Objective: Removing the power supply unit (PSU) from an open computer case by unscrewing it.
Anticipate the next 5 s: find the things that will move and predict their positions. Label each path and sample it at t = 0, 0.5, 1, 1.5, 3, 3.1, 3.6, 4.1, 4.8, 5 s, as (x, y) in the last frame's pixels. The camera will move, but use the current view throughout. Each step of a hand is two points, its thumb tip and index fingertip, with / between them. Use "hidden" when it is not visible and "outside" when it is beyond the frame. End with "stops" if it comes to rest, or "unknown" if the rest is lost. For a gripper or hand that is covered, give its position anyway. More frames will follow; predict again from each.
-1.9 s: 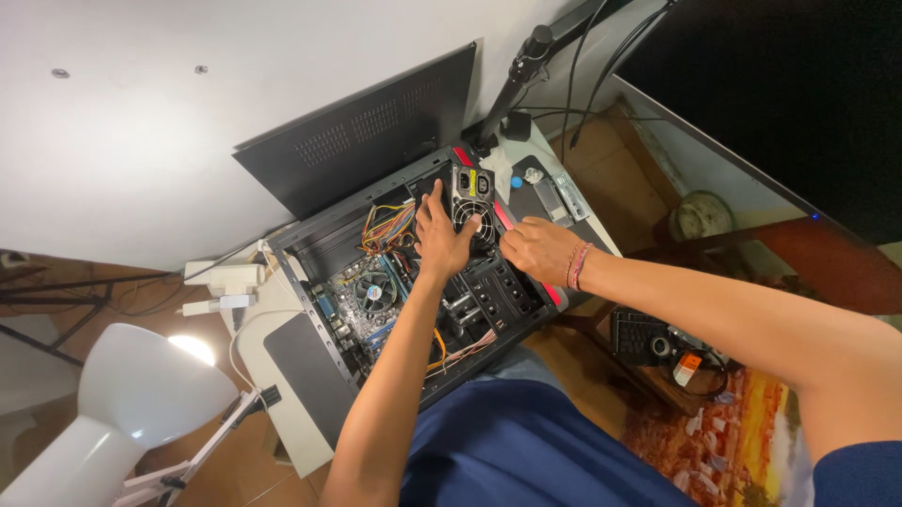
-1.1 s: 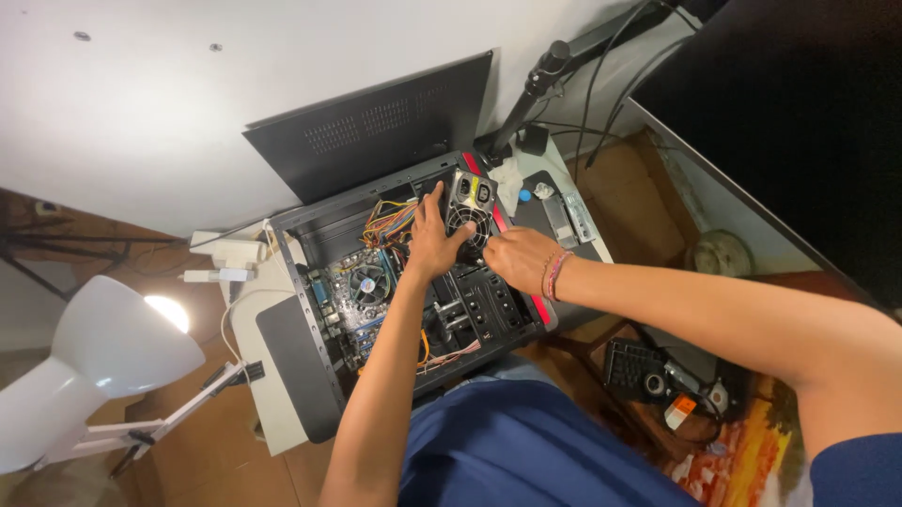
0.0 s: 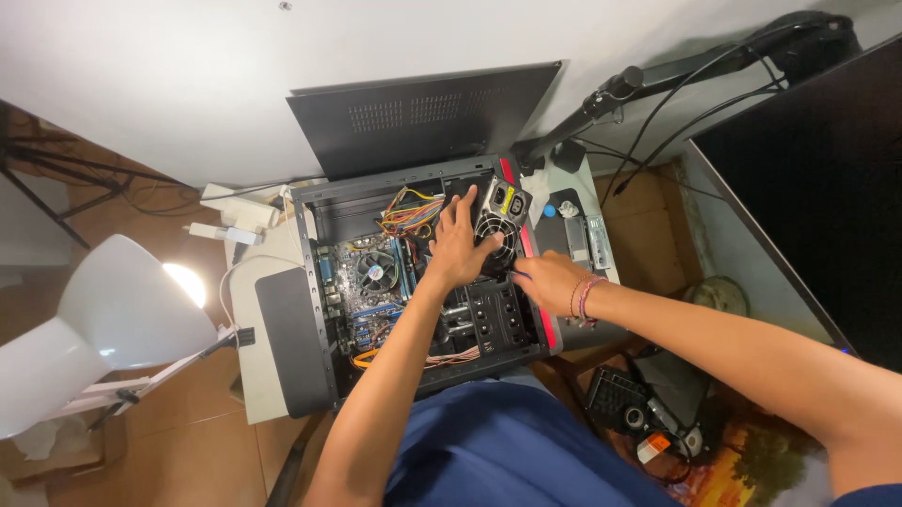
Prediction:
right hand: (516, 280)/(527, 281) (534, 283)/(532, 275) (527, 284)/(527, 273) (522, 271)/(521, 284) (535, 279)/(538, 273) (532, 277)/(537, 273) (516, 273)/(533, 274) stops

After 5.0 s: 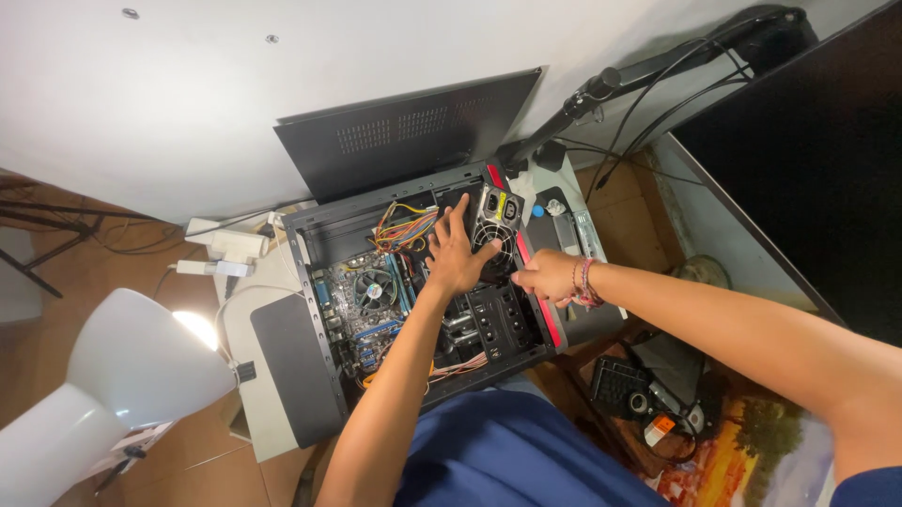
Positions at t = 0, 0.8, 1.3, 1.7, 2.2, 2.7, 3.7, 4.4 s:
blue-handled screwdriver: (514, 277) (515, 277) (515, 277) (513, 279) (520, 277) (522, 277) (526, 276) (533, 281)
right hand: (513, 278)/(532, 294) (531, 285)/(534, 279) (520, 282)/(526, 292) (512, 278)/(519, 290) (512, 283)/(527, 287) (533, 285)/(530, 281) (514, 279)/(528, 296) (516, 283)/(529, 299)

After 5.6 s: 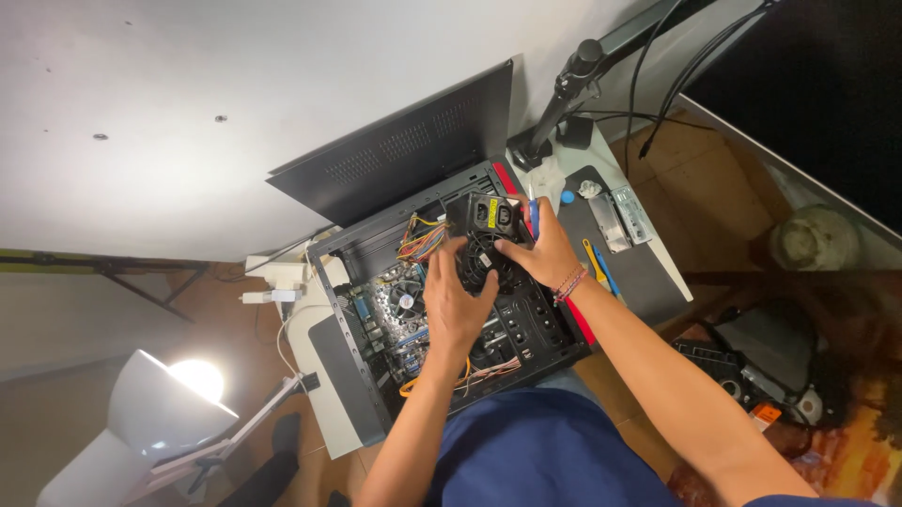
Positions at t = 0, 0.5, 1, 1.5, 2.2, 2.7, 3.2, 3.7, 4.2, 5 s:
black power supply unit: (483, 237) (491, 247) (491, 249) (491, 250) (488, 242) (491, 233) (502, 230) (504, 230) (500, 241) (492, 243)
blue-handled screwdriver: (534, 214) (544, 228) (542, 219) (537, 212) (527, 196) (542, 188) (550, 189) (550, 191) (553, 203) (551, 210)
left hand: (493, 274)/(461, 240) (513, 289)/(465, 261) (500, 291)/(435, 262) (496, 292)/(442, 256) (490, 286)/(455, 255) (487, 278)/(433, 237) (495, 277)/(440, 230) (476, 266)/(444, 232) (457, 270)/(443, 238) (453, 270)/(440, 248)
right hand: (498, 245)/(530, 220) (495, 253)/(536, 228) (506, 243)/(534, 224) (521, 257)/(533, 218) (519, 261)/(495, 192) (524, 251)/(521, 195) (534, 249)/(538, 195) (532, 254)/(541, 200) (531, 262)/(531, 207) (523, 265)/(536, 215)

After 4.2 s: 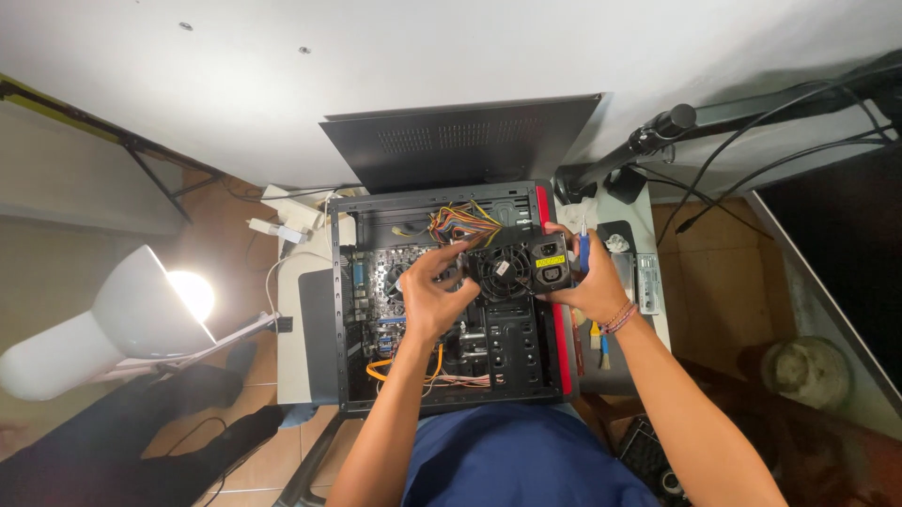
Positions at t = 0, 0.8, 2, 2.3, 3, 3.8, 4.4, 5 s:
black power supply unit: (519, 266) (510, 265) (506, 269) (506, 270) (512, 260) (509, 251) (505, 262) (506, 270)
blue-handled screwdriver: (584, 249) (580, 255) (570, 263) (568, 264) (571, 269) (586, 269) stops
left hand: (467, 278)/(466, 242) (463, 276)/(459, 250) (518, 299)/(474, 262) (518, 298)/(475, 264) (513, 311)/(507, 241) (499, 300)/(514, 254) (498, 316)/(483, 276) (499, 321)/(456, 276)
right hand: (540, 297)/(561, 245) (531, 297)/(563, 255) (524, 299)/(552, 238) (524, 302)/(550, 237) (521, 301)/(558, 258) (550, 292)/(574, 273) (557, 281)/(566, 282) (565, 289)/(573, 285)

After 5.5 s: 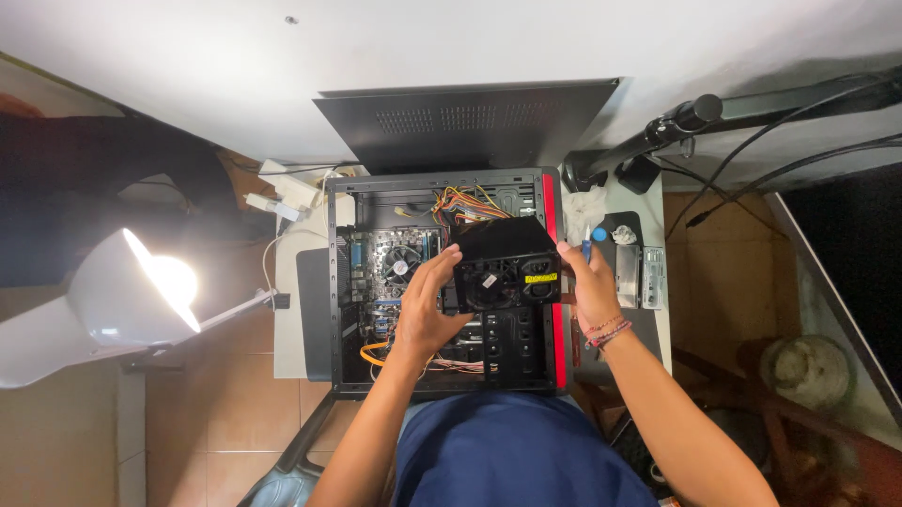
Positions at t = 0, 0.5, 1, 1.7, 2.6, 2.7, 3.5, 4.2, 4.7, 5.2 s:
black power supply unit: (507, 263) (509, 253) (508, 236) (506, 259) (497, 262) (495, 263) (505, 257) stops
blue-handled screwdriver: (586, 248) (578, 216) (579, 198) (540, 280) (490, 305) (490, 305) (491, 302) (477, 303) (489, 305) (489, 306)
left hand: (471, 311)/(460, 252) (467, 297)/(458, 221) (471, 280)/(461, 210) (474, 297)/(462, 232) (477, 298)/(463, 236) (477, 299)/(462, 237) (480, 301)/(461, 243) (485, 299)/(460, 240) (482, 297)/(454, 242) (484, 303)/(456, 245)
right hand: (565, 247)/(566, 257) (556, 206)/(555, 231) (552, 190)/(560, 215) (539, 292)/(541, 263) (491, 315)/(498, 306) (490, 316)/(499, 308) (487, 310)/(510, 320) (476, 319)/(492, 319) (487, 316)/(505, 315) (481, 315)/(508, 327)

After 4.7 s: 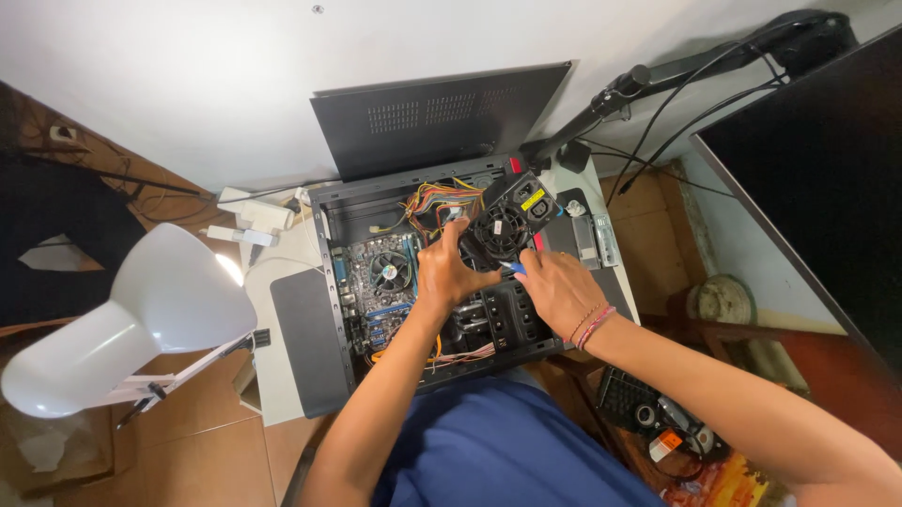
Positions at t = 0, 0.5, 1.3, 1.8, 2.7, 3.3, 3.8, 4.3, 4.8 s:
black power supply unit: (507, 218) (509, 221) (510, 224) (512, 224) (511, 225) (510, 212) (504, 211) (509, 207) (519, 236)
blue-handled screwdriver: (516, 266) (512, 271) (511, 273) (513, 274) (575, 208) (575, 174) (574, 165) (580, 176) (592, 218)
left hand: (499, 268)/(464, 222) (501, 274)/(466, 224) (506, 273)/(466, 226) (507, 274)/(467, 227) (508, 279)/(467, 239) (507, 263)/(461, 213) (499, 255)/(447, 211) (503, 255)/(465, 203) (507, 283)/(490, 236)
right hand: (517, 275)/(532, 271) (506, 280)/(533, 285) (516, 286)/(529, 288) (508, 281)/(529, 290) (557, 213)/(565, 221) (544, 192)/(567, 186) (553, 177)/(564, 180) (558, 189)/(570, 191) (570, 227)/(584, 232)

